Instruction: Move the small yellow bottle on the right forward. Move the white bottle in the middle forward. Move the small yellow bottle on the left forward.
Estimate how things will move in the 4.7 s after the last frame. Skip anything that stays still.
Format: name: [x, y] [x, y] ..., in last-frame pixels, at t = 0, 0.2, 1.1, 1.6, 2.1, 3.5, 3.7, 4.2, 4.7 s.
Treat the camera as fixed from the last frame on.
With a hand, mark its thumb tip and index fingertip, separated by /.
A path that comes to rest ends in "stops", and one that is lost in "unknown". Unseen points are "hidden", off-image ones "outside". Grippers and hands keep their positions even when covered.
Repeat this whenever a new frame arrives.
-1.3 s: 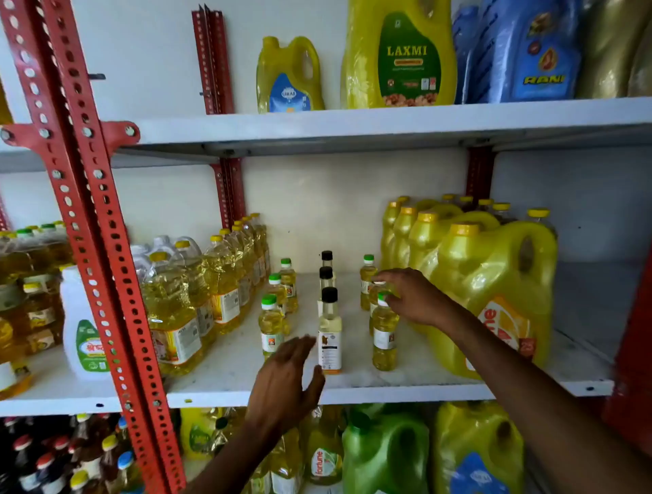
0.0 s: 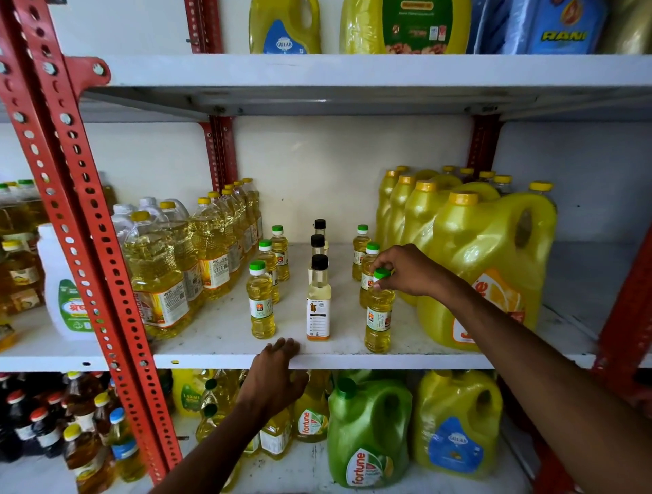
white-labelled bottle with black cap: [319, 301] [319, 301] [317, 301] [314, 303] [315, 312] [311, 316] stops
small yellow oil bottle with green cap: [261, 301] [261, 301] [261, 301] [261, 301] [261, 301] [257, 303] [253, 308] [250, 316] [250, 315]
left hand: [307, 374]/[298, 339] [309, 375]/[298, 339] [275, 375]/[274, 341] [272, 373]/[273, 337] [276, 374]/[273, 339] [239, 371]/[229, 334] [237, 370]/[227, 332] [240, 375]/[229, 335] [239, 376]/[228, 334]
right hand: [375, 289]/[371, 270] [375, 290]/[371, 272] [315, 267]/[310, 257] [310, 279]/[308, 263] [309, 284]/[307, 267] [253, 284]/[251, 268] [251, 287]/[248, 272] [245, 293]/[242, 278] [245, 293]/[243, 277]

